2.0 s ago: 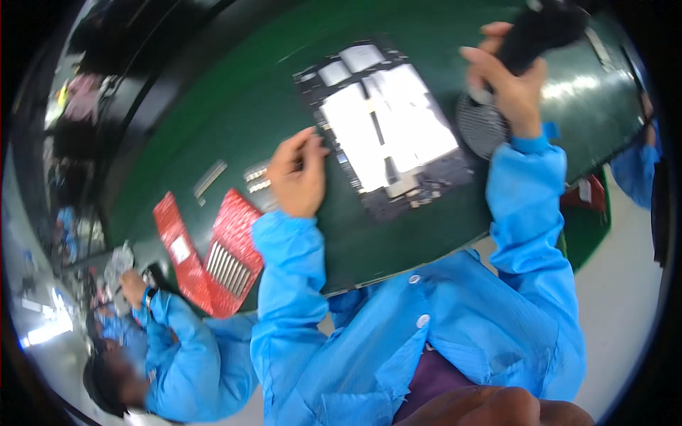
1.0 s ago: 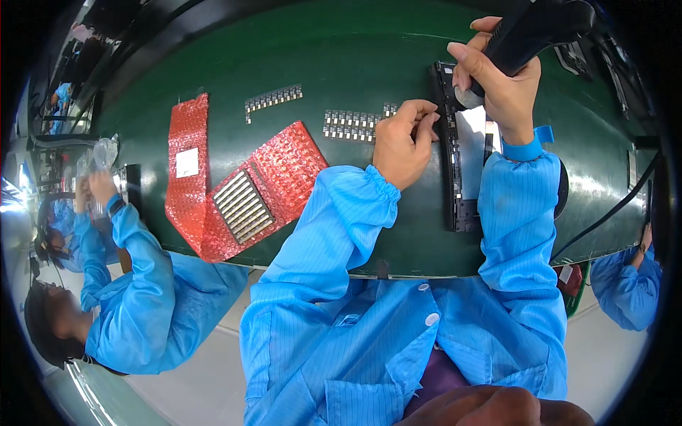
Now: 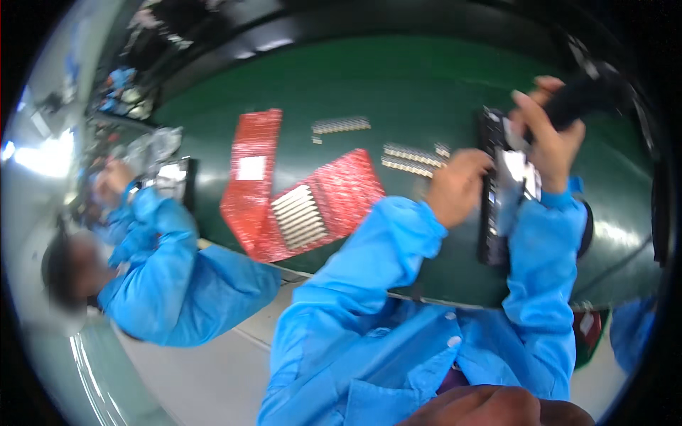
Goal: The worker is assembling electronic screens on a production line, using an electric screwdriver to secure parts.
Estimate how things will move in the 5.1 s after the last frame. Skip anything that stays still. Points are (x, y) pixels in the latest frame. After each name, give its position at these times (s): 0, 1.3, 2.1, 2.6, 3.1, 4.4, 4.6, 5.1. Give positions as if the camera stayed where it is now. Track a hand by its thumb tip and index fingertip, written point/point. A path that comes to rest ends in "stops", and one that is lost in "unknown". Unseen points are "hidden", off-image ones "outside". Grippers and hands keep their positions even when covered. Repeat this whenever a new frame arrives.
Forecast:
black electric screwdriver: (570, 101) (639, 183) (560, 133) (562, 95) (567, 119) (569, 178) (583, 163) (633, 214)
tablet screen assembly: hidden (581, 62) (581, 62) (581, 62) (581, 62) (546, 53) (557, 91) (519, 197)
left hand: (476, 173)/(488, 162) (483, 113)/(483, 99) (490, 118)/(490, 113) (478, 113)/(477, 99) (476, 114)/(475, 100) (510, 69)/(515, 49) (515, 132)/(527, 101) (480, 269)/(497, 248)

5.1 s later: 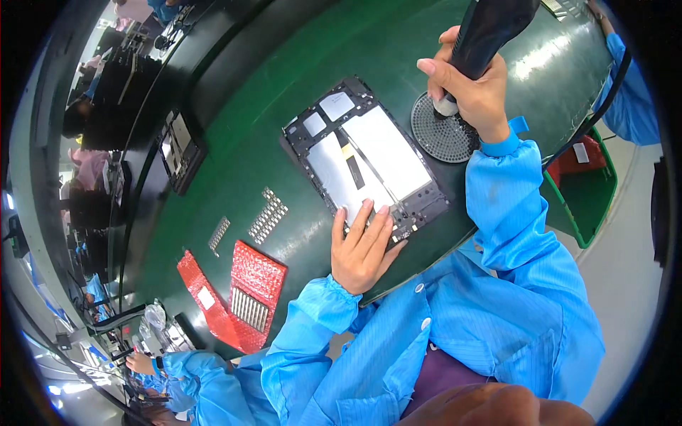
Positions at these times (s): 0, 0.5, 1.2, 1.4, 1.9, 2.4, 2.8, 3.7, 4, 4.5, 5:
black electric screwdriver: (482, 43) (461, 44) (466, 35) (417, 32) (267, 89) (264, 96) (263, 97) (468, 36) (460, 37) (446, 42) (307, 57)
wide strip of small metal brackets: (267, 216) (267, 216) (267, 216) (267, 216) (267, 216) (267, 216) (267, 216) (276, 215) (283, 208) hidden hidden
left hand: (395, 242)/(385, 219) (399, 238)/(391, 214) (307, 191)/(302, 182) (309, 166)/(311, 164) (317, 151)/(312, 146) (317, 152)/(317, 150) (315, 151)/(316, 148) (281, 193)/(272, 188) (277, 190)/(268, 189) (311, 197)/(302, 195) (331, 200)/(325, 196)
right hand: (426, 66)/(437, 38) (410, 67)/(420, 40) (415, 56)/(423, 29) (361, 67)/(364, 23) (249, 144)/(241, 109) (250, 144)/(244, 115) (250, 148)/(248, 122) (421, 56)/(424, 12) (408, 65)/(414, 29) (396, 74)/(402, 45) (272, 109)/(261, 62)

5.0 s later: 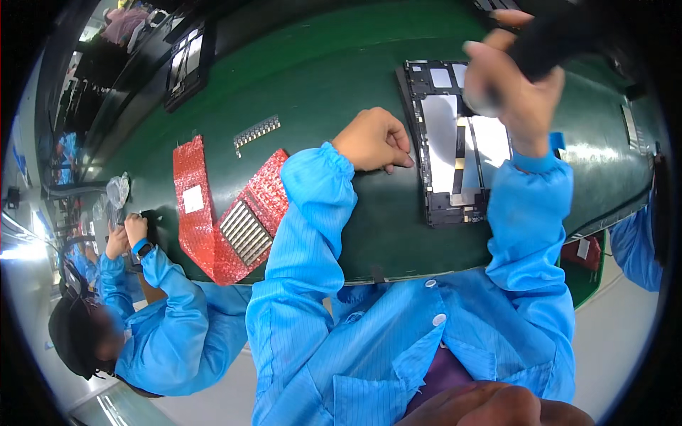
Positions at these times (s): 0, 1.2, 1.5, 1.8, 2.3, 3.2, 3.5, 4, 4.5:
black electric screwdriver: (538, 51) (449, 21) (452, 28) (556, 57) (605, 134) (596, 132) (592, 135) (592, 138) (606, 128)
tablet screen assembly: (458, 144) (458, 144) (458, 144) (458, 144) (408, 76) (327, 1) (316, 3) stops
tablet screen assembly: (546, 30) (546, 30) (546, 30) (546, 30) (546, 30) (546, 30) (546, 30) outside (456, 90)
left hand: (407, 161)/(402, 154) (350, 76)/(354, 73) (342, 76)/(351, 70) (468, 177)/(461, 152) (439, 146)/(436, 115) (334, 48)/(334, 38) (416, 40)/(400, 23) (383, 17)/outside (449, 161)/(461, 126)
right hand: (476, 52)/(488, 13) (393, 50)/(405, 27) (393, 58)/(403, 32) (511, 39)/(527, 14) (565, 111)/(583, 91) (553, 113)/(573, 95) (544, 119)/(566, 99) (550, 122)/(571, 103) (570, 110)/(587, 90)

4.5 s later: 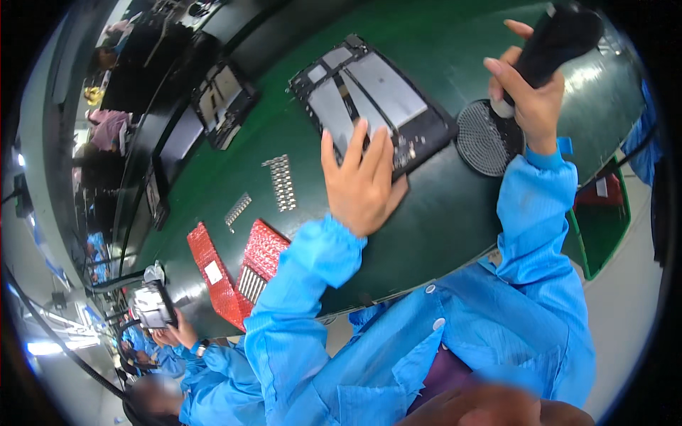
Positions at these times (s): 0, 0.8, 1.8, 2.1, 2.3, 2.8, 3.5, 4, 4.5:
black electric screwdriver: (546, 55) (523, 56) (456, 50) (349, 73) (325, 82) (323, 79) (319, 83) (321, 83) (322, 104)
tablet screen assembly: (373, 109) (403, 148) (395, 161) stops
left hand: (396, 179)/(388, 143) (430, 236)/(440, 222) (348, 152)/(349, 150) (352, 150)/(350, 149) (352, 150)/(349, 146) (356, 152)/(355, 149) (353, 151)/(352, 147) (354, 148)/(353, 147) (350, 155)/(348, 150)
right hand: (491, 62)/(504, 24) (474, 72)/(483, 42) (398, 86)/(395, 34) (304, 125)/(292, 77) (290, 135)/(281, 94) (295, 133)/(283, 94) (294, 136)/(283, 99) (296, 135)/(289, 100) (297, 151)/(287, 120)

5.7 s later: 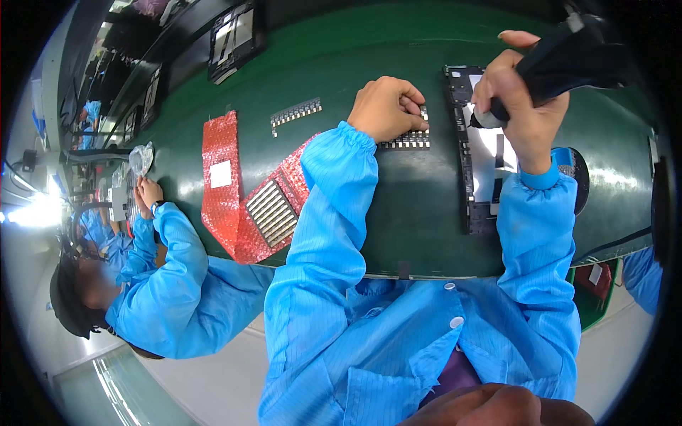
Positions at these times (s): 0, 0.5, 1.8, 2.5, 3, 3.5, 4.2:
black electric screwdriver: (543, 72) (624, 133) (617, 154) (599, 148) (608, 151) (600, 141) (622, 158)
wide strip of small metal brackets: (407, 133) (405, 136) (383, 133) stops
left hand: (425, 127)/(417, 105) (420, 121)/(414, 105) (429, 102)/(430, 95) (465, 137)/(464, 133) (483, 167)/(487, 164) (474, 160)/(477, 155) (476, 163)/(482, 160)
right hand: (491, 71)/(496, 35) (650, 176)/(601, 73) (631, 179)/(597, 119) (589, 130)/(576, 114) (579, 137)/(594, 123) (572, 130)/(588, 119) (587, 139)/(601, 127)

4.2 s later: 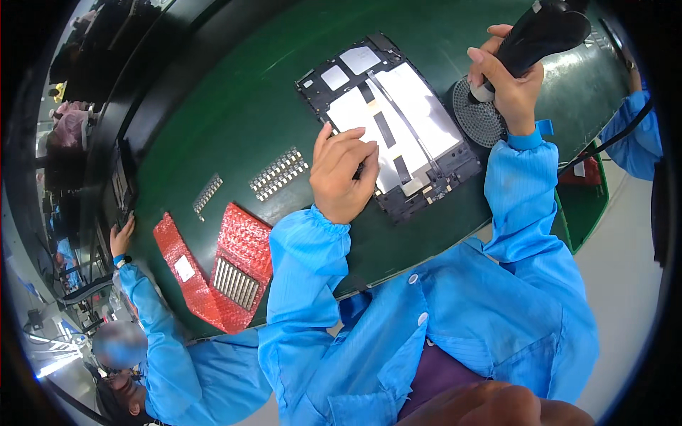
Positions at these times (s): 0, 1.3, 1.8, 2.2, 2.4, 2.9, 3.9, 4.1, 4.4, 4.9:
black electric screwdriver: (527, 45) (315, 26) (317, 22) (306, 32) (300, 38) (420, 30) (534, 72) (535, 76) (498, 79) (448, 84)
tablet screen assembly: (388, 126) (388, 126) (388, 126) (388, 126) (388, 126) (388, 126) (282, 89) (256, 73) (201, 62) (170, 80)
left hand: (372, 151)/(374, 146) (422, 185)/(421, 169) (420, 183)/(420, 168) (422, 184)/(424, 166) (421, 184)/(424, 166) (446, 234)/(452, 224) (345, 128)/(319, 110) (311, 99)/(288, 95) (221, 90)/(213, 95) (278, 40)/(281, 28)
right hand: (474, 53)/(485, 29) (279, 67)/(274, 31) (280, 66)/(278, 31) (275, 82)/(268, 49) (274, 94)/(263, 64) (373, 38)/outside (468, 80)/(485, 35) (461, 90)/(476, 44) (432, 110)/(444, 60) (427, 132)/(407, 68)

